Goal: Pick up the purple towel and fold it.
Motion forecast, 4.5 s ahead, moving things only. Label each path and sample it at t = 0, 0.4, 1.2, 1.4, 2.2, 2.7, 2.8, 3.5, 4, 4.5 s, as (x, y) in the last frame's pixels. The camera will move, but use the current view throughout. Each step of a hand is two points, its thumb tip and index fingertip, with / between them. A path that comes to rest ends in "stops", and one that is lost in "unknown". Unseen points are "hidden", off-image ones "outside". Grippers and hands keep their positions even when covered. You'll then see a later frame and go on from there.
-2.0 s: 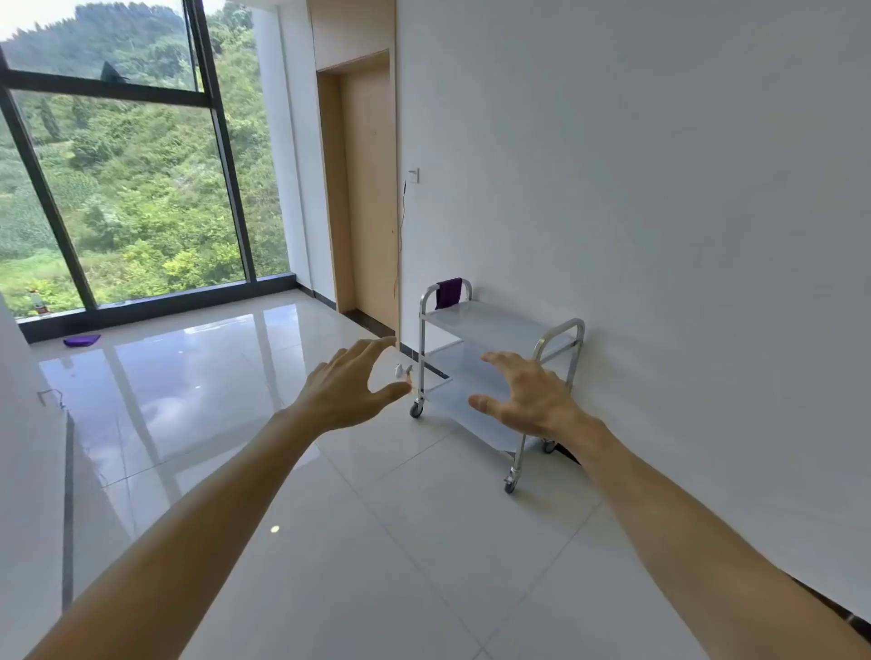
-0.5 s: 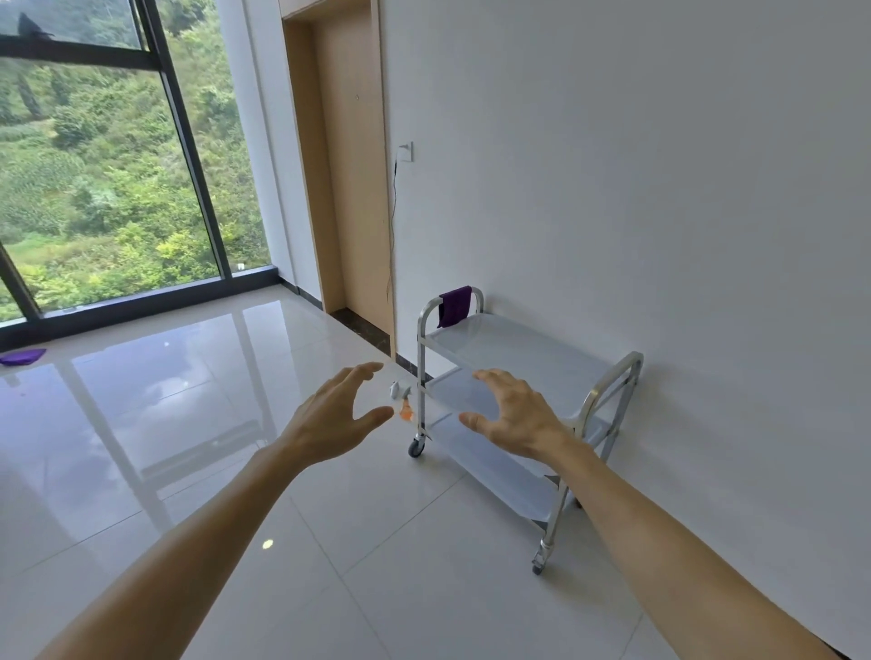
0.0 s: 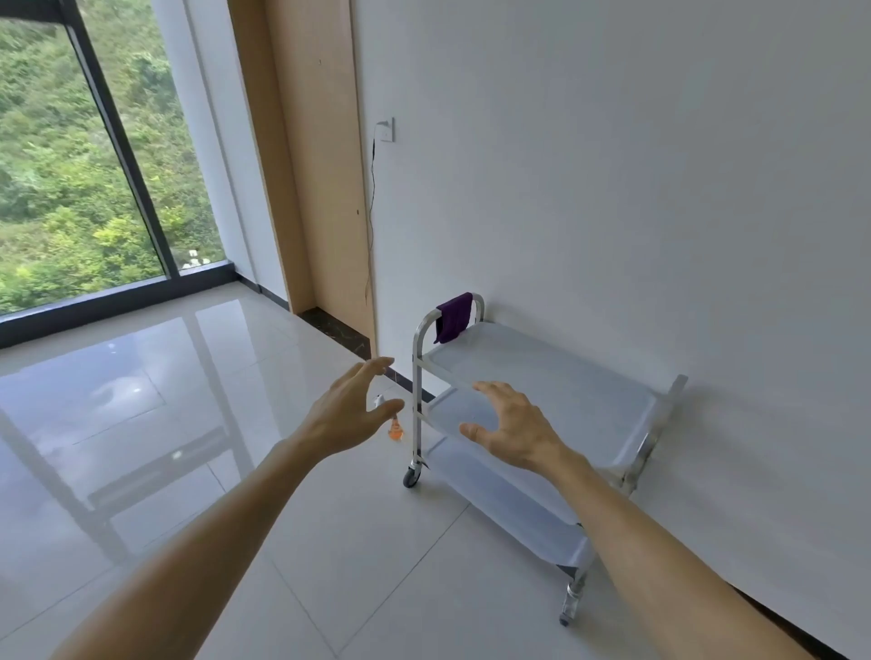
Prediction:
purple towel: (453, 317) (453, 317) (453, 317) (453, 317) (453, 317) (454, 317) (453, 317) (459, 310) (480, 285) (484, 319)
left hand: (403, 401)/(392, 357) (405, 345)/(401, 317) (422, 292)/(419, 278) (429, 289)/(428, 278) (441, 301)/(440, 300) (441, 306)/(443, 305) (440, 305)/(442, 304) (435, 296)/(436, 296) (459, 258)/(463, 256) (467, 292)/(475, 292)
right hand: (463, 422)/(476, 380) (453, 365)/(465, 339) (448, 303)/(455, 293) (450, 294)/(460, 288) (467, 286)/(471, 286) (469, 295)/(469, 296) (470, 297)/(470, 298) (479, 288)/(472, 287) (501, 273)/(499, 272) (505, 308)/(503, 304)

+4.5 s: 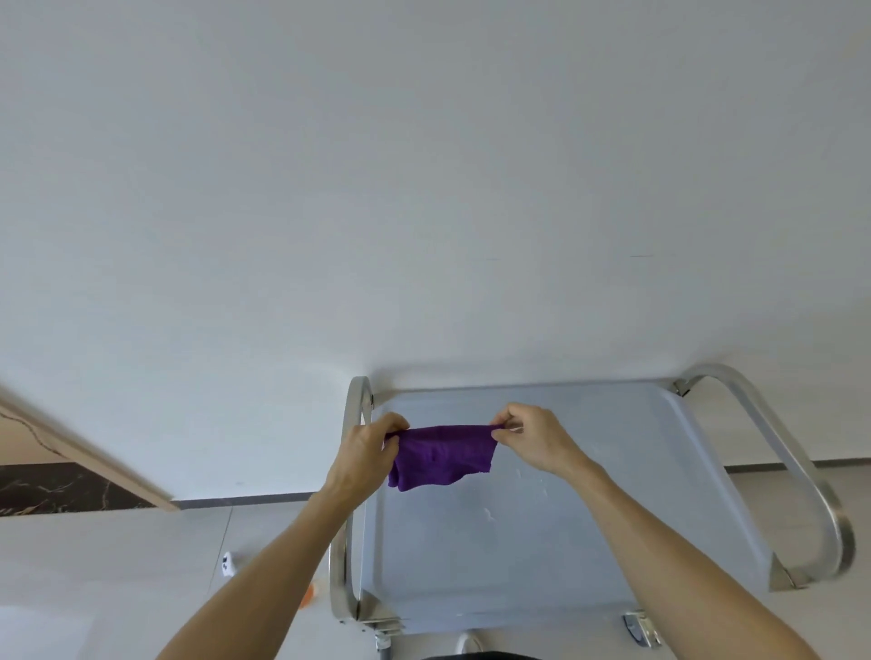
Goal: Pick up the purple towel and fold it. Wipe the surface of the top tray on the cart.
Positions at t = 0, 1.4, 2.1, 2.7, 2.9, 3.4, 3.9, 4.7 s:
purple towel: (441, 455) (447, 517) (441, 518) (444, 560) (436, 544) (410, 536) (432, 542) (425, 463)
left hand: (386, 437)/(405, 430) (441, 515)/(447, 507) (464, 529)/(481, 508) (483, 553)/(487, 526) (465, 535)/(474, 506) (438, 520)/(431, 483) (464, 524)/(455, 486) (451, 451)/(440, 422)
right hand: (498, 436)/(492, 434) (523, 528)/(521, 502) (510, 539)/(512, 502) (511, 540)/(514, 504) (510, 538)/(512, 502) (511, 540)/(512, 505) (510, 538)/(513, 503) (511, 505)/(510, 475)

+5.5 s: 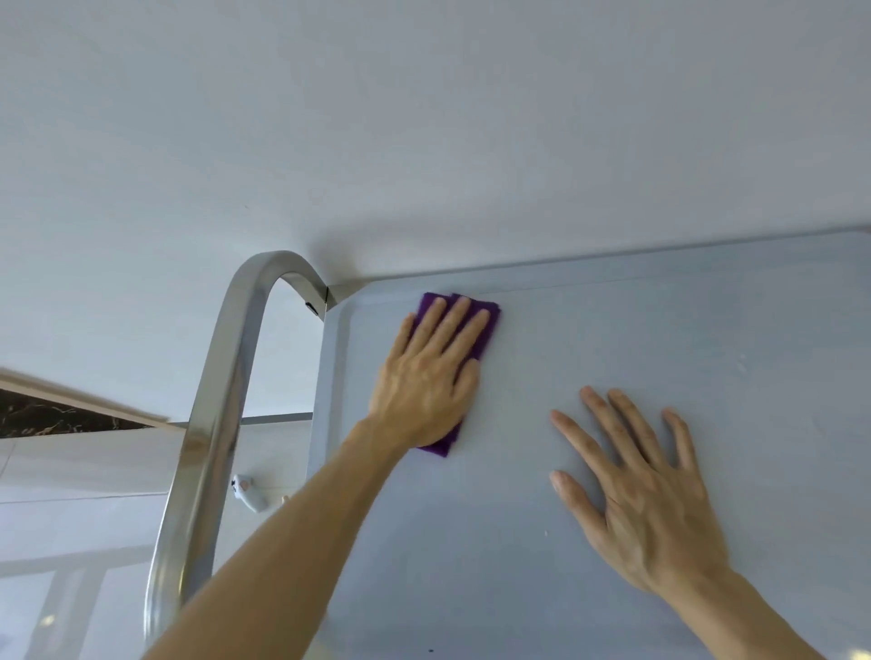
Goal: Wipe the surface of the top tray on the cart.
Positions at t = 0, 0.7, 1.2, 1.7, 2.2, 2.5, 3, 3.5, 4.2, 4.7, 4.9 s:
purple towel: (446, 367) (422, 570) (461, 484) (516, 569) (394, 613) (481, 572) (517, 368) (515, 413) (603, 339) (594, 339) (592, 335)
left hand: (465, 360)/(472, 312) (467, 573)/(451, 491) (498, 477)/(485, 410) (573, 565)/(548, 489) (437, 607)/(416, 528) (534, 564)/(502, 490) (554, 362)/(537, 310) (557, 402)/(547, 346) (530, 367)/(520, 322) stops
right hand: (566, 471)/(567, 414) (576, 466)/(569, 413) (613, 475)/(603, 419) (695, 471)/(674, 415) (696, 469)/(675, 414) (689, 466)/(670, 412) (691, 462)/(670, 409) (688, 464)/(670, 410) (690, 463)/(674, 409) (575, 296)/(587, 258) (568, 311)/(576, 268)

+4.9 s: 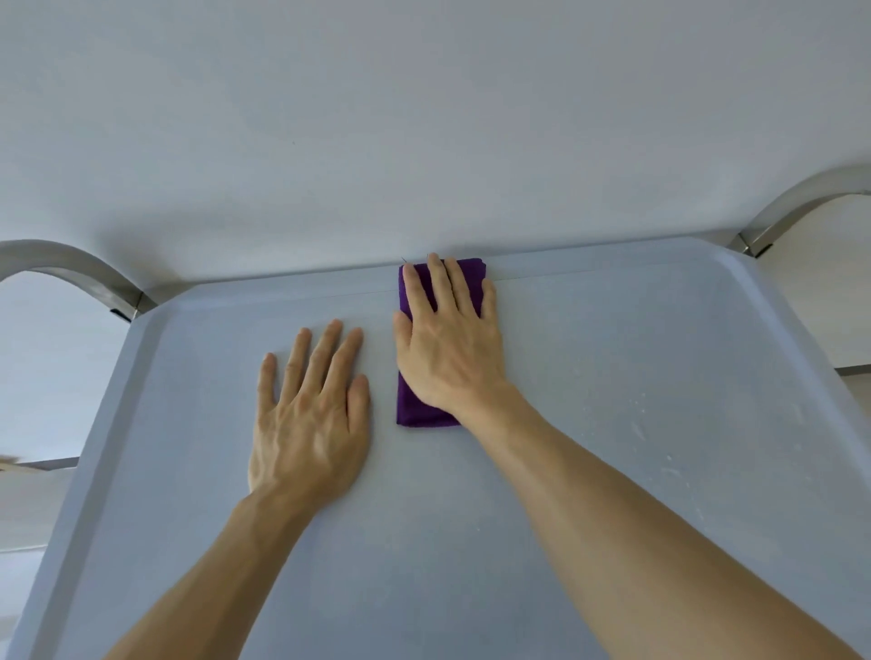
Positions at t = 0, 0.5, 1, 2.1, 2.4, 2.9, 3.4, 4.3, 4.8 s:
purple towel: (441, 343) (579, 309) (591, 371) (420, 602) (658, 492) (649, 469) (782, 590) (642, 388) (684, 355)
left hand: (354, 378)/(349, 326) (354, 376)/(349, 325) (355, 375)/(352, 325) (350, 377)/(350, 330) (352, 377)/(352, 330) (516, 462)/(513, 411) (562, 479)/(550, 411) (559, 477)/(543, 412) (543, 435)/(499, 379)
right hand: (403, 316)/(416, 270) (537, 281)/(557, 242) (555, 350)/(547, 302) (366, 625)/(361, 534) (619, 470)/(615, 403) (614, 446)/(621, 380) (778, 573)/(744, 485) (618, 369)/(619, 314) (666, 328)/(665, 279)

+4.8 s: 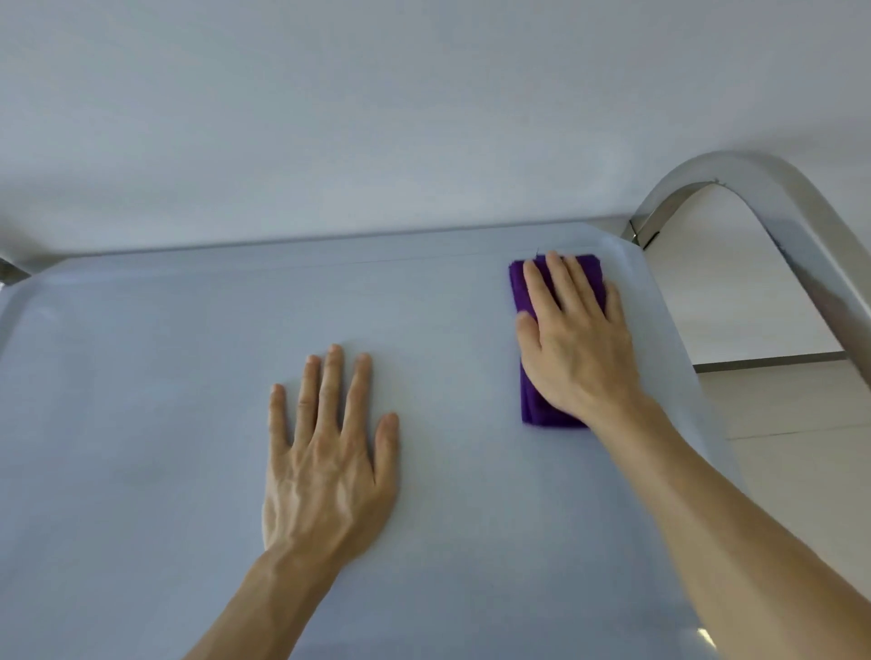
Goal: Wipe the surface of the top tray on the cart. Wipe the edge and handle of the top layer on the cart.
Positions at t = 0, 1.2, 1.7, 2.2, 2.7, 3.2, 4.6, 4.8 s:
purple towel: (559, 342) (614, 297) (657, 482) (666, 614) outside outside (747, 231) (726, 201)
left hand: (385, 417)/(358, 361) (385, 412)/(361, 354) (386, 412)/(359, 350) (451, 442)/(454, 386) (563, 475)/(549, 408) (567, 474)/(549, 408) (575, 421)/(552, 364) (570, 420)/(553, 362)
right hand: (532, 314)/(540, 266) (597, 273)/(602, 230) (618, 452)/(637, 383) (690, 585)/(658, 522) outside outside (716, 193)/(675, 171) (701, 178)/(664, 187)

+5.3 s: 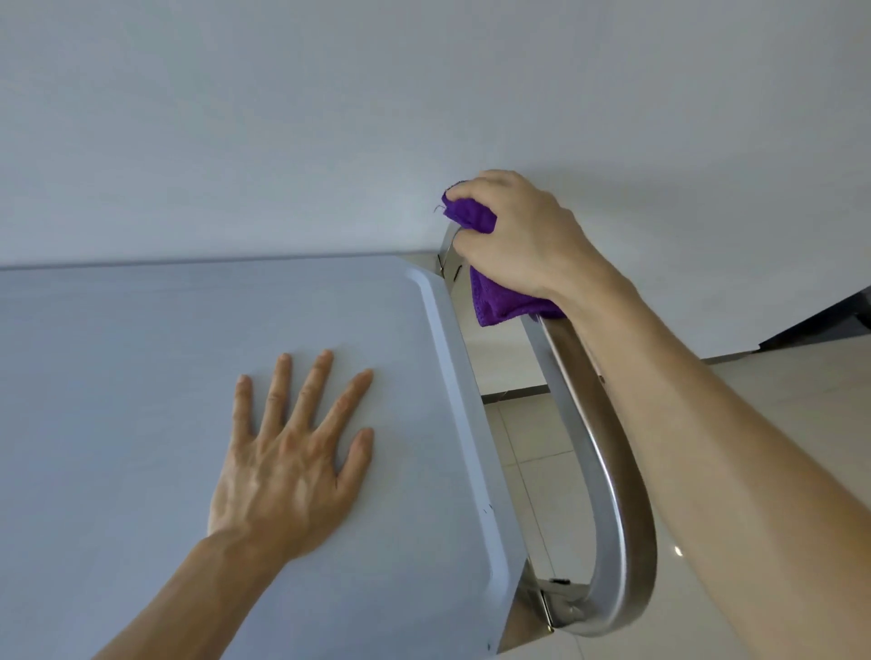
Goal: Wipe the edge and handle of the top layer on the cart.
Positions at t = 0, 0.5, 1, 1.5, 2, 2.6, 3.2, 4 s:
purple towel: (501, 265) (579, 449) (615, 542) (604, 563) (550, 634) (480, 595) (480, 582) (468, 649)
left hand: (362, 431)/(356, 376) (364, 432)/(361, 370) (365, 453)/(360, 408) outside/(453, 542) outside/(441, 621) outside/(444, 609) outside/(429, 629) outside
right hand: (463, 228)/(446, 195) (544, 439)/(564, 340) (592, 519)/(671, 469) (612, 536)/(664, 490) (600, 657)/(630, 608) (471, 584)/(517, 566) (468, 565)/(518, 566) outside/(480, 619)

